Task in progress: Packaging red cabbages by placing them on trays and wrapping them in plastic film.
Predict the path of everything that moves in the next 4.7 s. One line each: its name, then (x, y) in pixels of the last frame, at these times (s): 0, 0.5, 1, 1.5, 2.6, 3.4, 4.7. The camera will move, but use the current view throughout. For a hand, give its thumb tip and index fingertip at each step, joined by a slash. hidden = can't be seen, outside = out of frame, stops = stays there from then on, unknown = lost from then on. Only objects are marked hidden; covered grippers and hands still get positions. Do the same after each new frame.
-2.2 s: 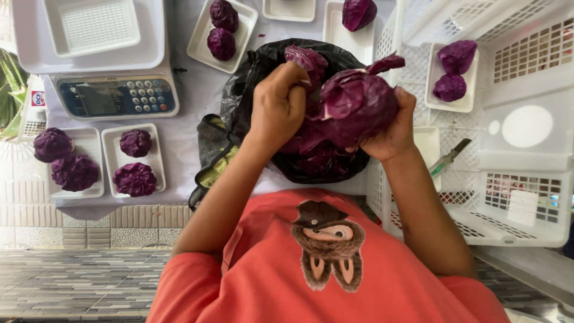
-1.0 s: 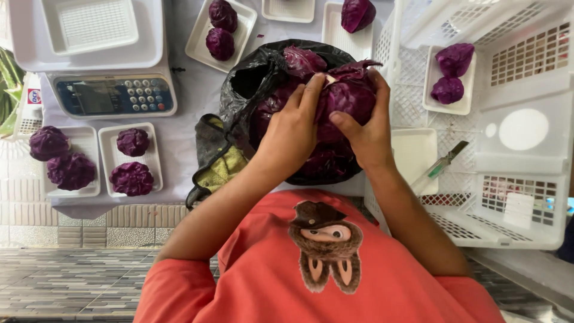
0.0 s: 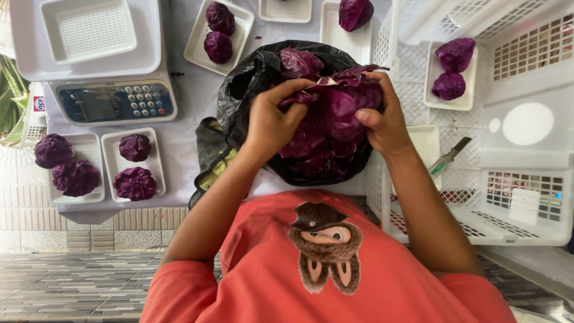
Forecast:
large red cabbage: (348, 108) (358, 97) (374, 75) (333, 88) (327, 91) (328, 113) (318, 122)
loose red cabbage leaf: hidden (302, 64) (292, 54) stops
left hand: (305, 105)/(315, 84) (295, 76)/(295, 77) (297, 96)/(285, 72) (337, 124)/(314, 56) (346, 117)/(299, 65) (324, 140)/(320, 82) (309, 139)/(315, 90)
right hand: (357, 112)/(362, 74) (400, 86)/(357, 69) (421, 79)/(374, 61) (368, 92)/(364, 81) (373, 100)/(381, 103) (363, 109)/(360, 76) (353, 117)/(360, 109)

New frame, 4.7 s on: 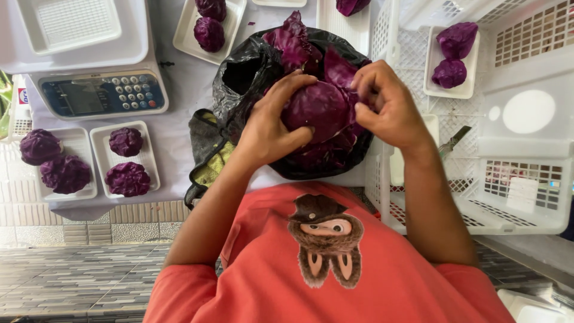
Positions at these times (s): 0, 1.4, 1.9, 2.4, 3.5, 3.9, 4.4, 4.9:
large red cabbage: (318, 111) (304, 97) (308, 95) (318, 88) (308, 110) (306, 109) (304, 118) (298, 108)
torn red cabbage leaf: hidden hidden hidden hidden (380, 79) (373, 95) (367, 75) hidden
left hand: (310, 130)/(316, 77) (300, 116)/(279, 68) (307, 117)/(283, 70) (313, 111)/(288, 52) (295, 105)/(291, 74) (301, 90)/(295, 80) (327, 133)/(297, 83) (264, 101)/(280, 73)
right hand: (355, 105)/(362, 97) (332, 113)/(338, 75) (352, 82)/(339, 63) (366, 78)/(357, 69) (380, 56)/(375, 60) (341, 109)/(359, 76) (345, 118)/(314, 89) (376, 60)/(371, 53)

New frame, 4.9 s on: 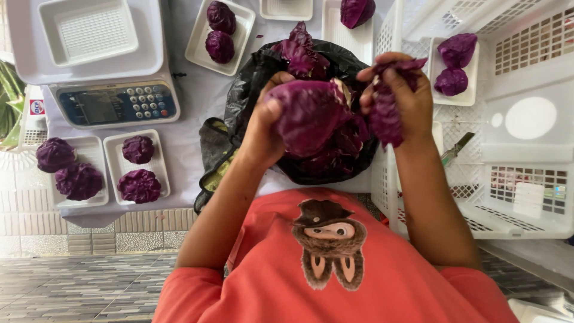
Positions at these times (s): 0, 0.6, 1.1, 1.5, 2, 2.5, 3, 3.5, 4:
large red cabbage: (309, 115) (304, 98) (306, 100) (310, 113) (319, 111) (317, 103) (327, 103) (310, 107) (305, 109)
knife with green and clear handle: (452, 153) (452, 153) (452, 153) (452, 153) (472, 156) (492, 118) (573, 90) (358, 120) (346, 123)
empty white foam tray: (436, 142) (436, 142) (436, 142) (436, 142) (436, 142) (477, 157) (419, 173) stops
torn red cabbage leaf: (388, 100) (371, 92) stops
left hand: (278, 108)/(292, 82) (246, 76)/(316, 66) (265, 77)/(327, 81) (272, 80)/(330, 72) (281, 84)/(343, 76) (281, 80)/(340, 78) (295, 88)/(331, 81) (281, 84)/(327, 88) (283, 92)/(321, 87)
right hand: (384, 69)/(378, 63) (346, 110)/(349, 58) (406, 88)/(410, 55) (459, 106)/(469, 113) (450, 137)/(471, 133) (453, 132)/(449, 146) (508, 94)/(557, 47) (364, 128)/(363, 69) (357, 129)/(349, 73)

